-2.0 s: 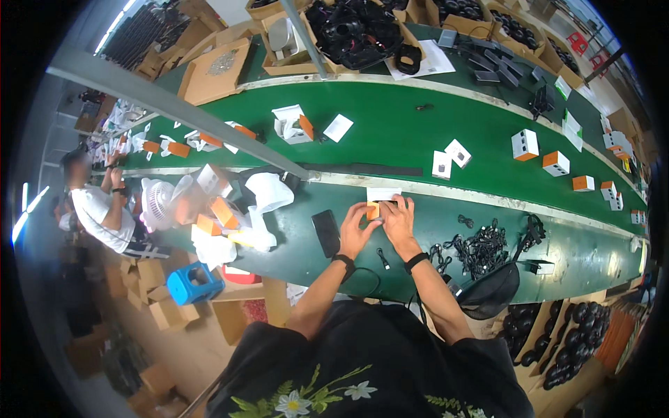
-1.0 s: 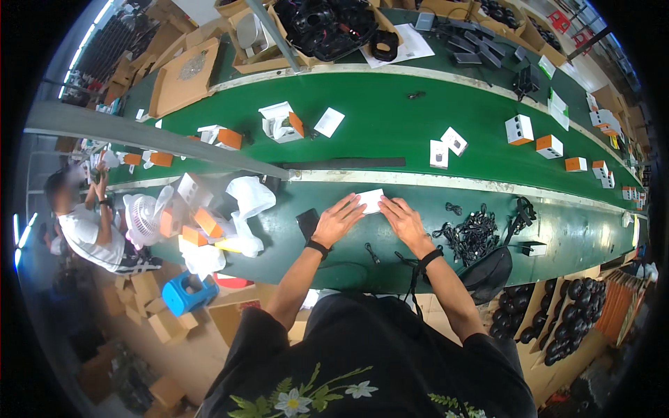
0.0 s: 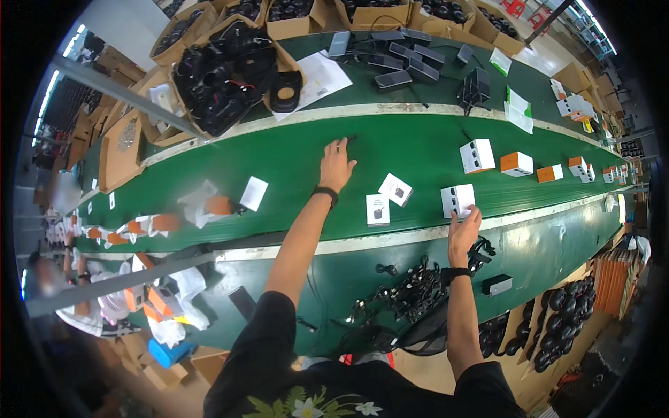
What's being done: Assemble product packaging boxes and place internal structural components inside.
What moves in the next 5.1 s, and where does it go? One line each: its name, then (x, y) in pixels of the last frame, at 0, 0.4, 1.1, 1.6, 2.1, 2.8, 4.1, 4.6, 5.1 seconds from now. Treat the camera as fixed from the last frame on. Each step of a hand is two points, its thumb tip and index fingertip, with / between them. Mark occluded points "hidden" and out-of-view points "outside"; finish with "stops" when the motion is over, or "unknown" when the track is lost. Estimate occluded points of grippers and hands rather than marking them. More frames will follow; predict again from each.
white and orange product box: (458, 201) (524, 197) stops
white instruction leaflet: (395, 189) (396, 191) (387, 212) (396, 203) (406, 206) (408, 284) (262, 374) hidden hidden
white instruction leaflet: (377, 209) (377, 209) (383, 217) (393, 208) (404, 211) (401, 289) (262, 383) hidden hidden
white instruction leaflet: (253, 193) (253, 193) (286, 209) (305, 279) (287, 246) (263, 185) (268, 381) hidden hidden
small black coiled cable: (350, 138) (331, 162) (273, 201) (292, 273) (277, 241) hidden (271, 369) (299, 350) (345, 316)
left hand: (357, 160)/(349, 138) (344, 164)/(339, 156) (290, 203)/(276, 205) (305, 275)/(293, 276) (283, 245)/(272, 248) (264, 190)/(249, 182) (266, 385)/(262, 380) (260, 356)/(270, 359) (316, 362)/(294, 337)
right hand: (457, 214)/(471, 208) (390, 200)/(404, 181) (385, 217)/(407, 207) (393, 208)/(411, 199) (400, 206)/(414, 200) (400, 281)/(413, 281) (257, 392)/(252, 374) (302, 359)/(304, 347) (333, 350)/(327, 337)

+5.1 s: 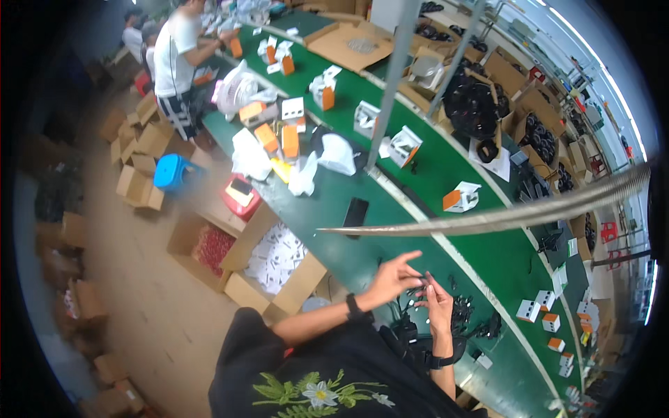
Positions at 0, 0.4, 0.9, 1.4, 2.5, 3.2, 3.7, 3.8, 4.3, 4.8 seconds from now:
white and orange product box: (461, 198) (461, 198) (468, 213) (470, 218) (476, 227) (525, 248) stops
white and orange product box: (402, 146) (402, 146) (402, 146) (402, 146) (402, 146) (445, 181) (474, 208) (475, 209) (479, 213) (484, 217)
small black coiled cable: (423, 280) (485, 272) (471, 216) hidden hidden hidden hidden hidden hidden hidden
small black coiled cable: (463, 172) (463, 172) (463, 172) (463, 172) (463, 172) (504, 216) (493, 194) hidden hidden hidden
left hand: (420, 280)/(422, 253) (463, 240)/(453, 203) (460, 223)/(461, 203) (458, 226)/(459, 218) (458, 237)/(470, 228) (436, 203)/(433, 181) (453, 227)/(452, 211) (456, 223)/(451, 211) (460, 227)/(460, 215) (461, 233)/(472, 228)
right hand: (429, 284)/(425, 275) (485, 272)/(483, 270) (467, 221)/(471, 217) (466, 225)/(467, 220) (466, 244)/(478, 230) (480, 244)/(488, 241) (461, 229)/(464, 223) (462, 226)/(464, 219) (461, 236)/(467, 229) (471, 241)/(476, 231)

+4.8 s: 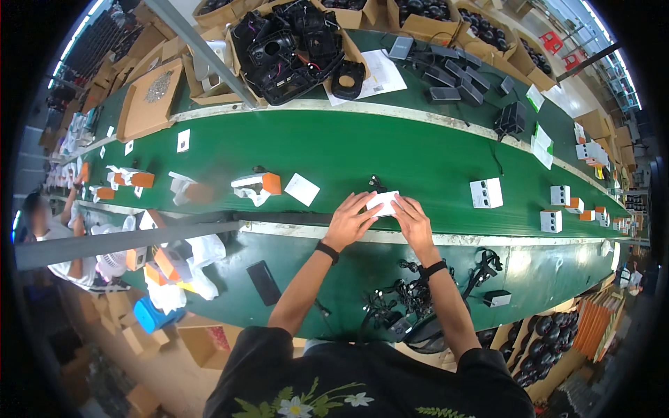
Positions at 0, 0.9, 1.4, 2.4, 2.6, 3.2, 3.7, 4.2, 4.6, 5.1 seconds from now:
white and orange product box: (383, 204) (393, 202) (402, 202) (414, 201) (418, 200) (424, 200) (415, 213) (411, 214) (413, 212) (417, 212)
left hand: (378, 218)/(386, 203) (383, 220)/(392, 210) (388, 220)/(398, 210) (394, 216)/(400, 210) (399, 216)/(404, 208) (410, 210)/(409, 201) (402, 226)/(401, 212) (396, 223)/(400, 214) (404, 220)/(401, 213) (412, 223)/(410, 216)
right hand: (397, 215)/(395, 201) (409, 221)/(400, 205) (412, 222)/(406, 204) (420, 224)/(412, 206) (422, 224)/(415, 204) (420, 208)/(439, 187) (412, 225)/(430, 205) (411, 228)/(428, 207) (417, 226)/(419, 206) (420, 230)/(418, 213)

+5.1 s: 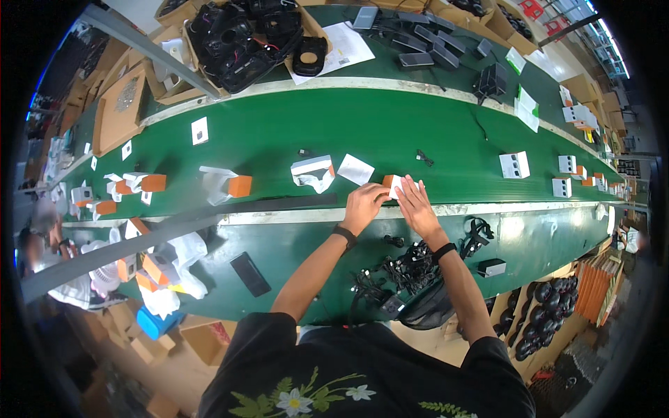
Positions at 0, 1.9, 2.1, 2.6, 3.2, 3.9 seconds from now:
white and orange product box: (395, 186) (510, 173) stops
white instruction leaflet: (355, 169) (266, 250) (200, 194) (226, 125) (195, 350) hidden
white instruction leaflet: (200, 131) (200, 131) (200, 131) (226, 117) (193, 327) hidden
small black coiled cable: (423, 158) (467, 200) (460, 217) (456, 262) (448, 311) (435, 374)
left hand: (392, 197)/(390, 190) (243, 200)/(238, 200) (209, 157)/(197, 169) (247, 130)/(217, 126) (231, 275)/(215, 265) (245, 321)/(243, 319)
right hand: (402, 204)/(398, 186) (437, 175)/(435, 171) (436, 186)/(432, 183) (471, 288)/(472, 286) (476, 244)/(473, 230) (479, 308)/(484, 288)

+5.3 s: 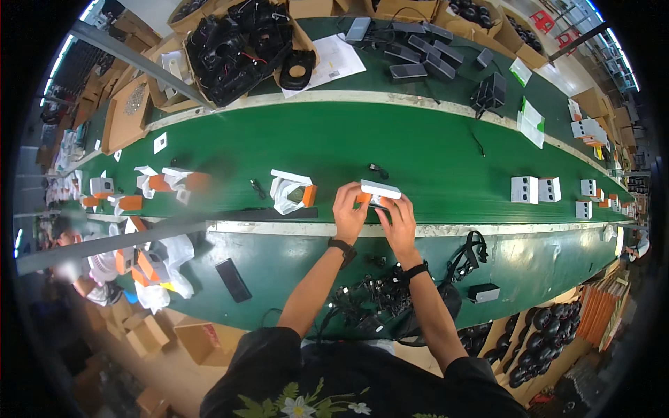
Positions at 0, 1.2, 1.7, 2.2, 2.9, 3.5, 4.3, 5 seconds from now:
white and orange product box: (377, 195) (409, 199) (502, 197) stops
white and orange product box: (293, 192) (293, 192) (293, 192) (340, 191) (357, 185) (365, 198) (370, 198) (380, 194)
small black coiled cable: (378, 170) (378, 170) (378, 170) (401, 194) (360, 195) hidden hidden hidden
left hand: (374, 197)/(365, 188) (383, 211)/(397, 193) (335, 236)/(331, 222) (336, 197)/(334, 191) (348, 187)/(338, 156) (364, 215)/(370, 196) (369, 213)/(376, 201) (366, 204)/(369, 194)
right hand: (384, 207)/(390, 197) (397, 216)/(402, 198) (437, 185)/(452, 167) (398, 196)/(402, 190) (358, 207)/(366, 192) (379, 207)/(384, 196) (385, 214)/(381, 202) (392, 217)/(380, 202)

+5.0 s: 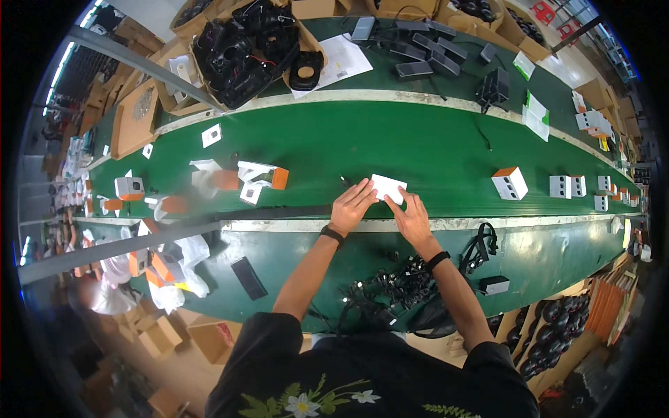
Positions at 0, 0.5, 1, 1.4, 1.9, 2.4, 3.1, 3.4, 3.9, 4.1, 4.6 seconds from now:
white and orange product box: (388, 189) (424, 168) (452, 168) stops
white and orange product box: (264, 176) (264, 176) (264, 176) (286, 177) (308, 183) (318, 188) (330, 189) (373, 165) (436, 159) stops
white instruction leaflet: (251, 192) (251, 192) (251, 192) (251, 192) (251, 192) (251, 192) (251, 192) (296, 183) (270, 197) (211, 155) (268, 132)
white instruction leaflet: (211, 136) (211, 136) (211, 136) (211, 136) (211, 136) (211, 136) (211, 136) (211, 136) (211, 136) (211, 136) (271, 132)
small black coiled cable: (346, 183) (338, 190) (287, 221) (270, 183) hidden hidden hidden hidden hidden hidden hidden
left hand: (375, 200)/(377, 190) (343, 191)/(350, 183) (308, 213)/(293, 195) (299, 178)/(283, 164) (313, 195)/(305, 184) (316, 197)/(317, 177) (328, 205)/(334, 190) (318, 190)/(299, 171) (289, 199)/(275, 187) (226, 160)/(215, 143) (271, 143)/(267, 123)
right hand: (400, 212)/(388, 197) (433, 176)/(441, 156) (332, 208)/(324, 203) (309, 175)/(304, 169) (331, 194)/(327, 183) (337, 204)/(335, 192) (348, 204)/(344, 190) (383, 179)/(393, 162) (402, 195)/(418, 183) (400, 191)/(416, 179) (404, 196)/(420, 184)

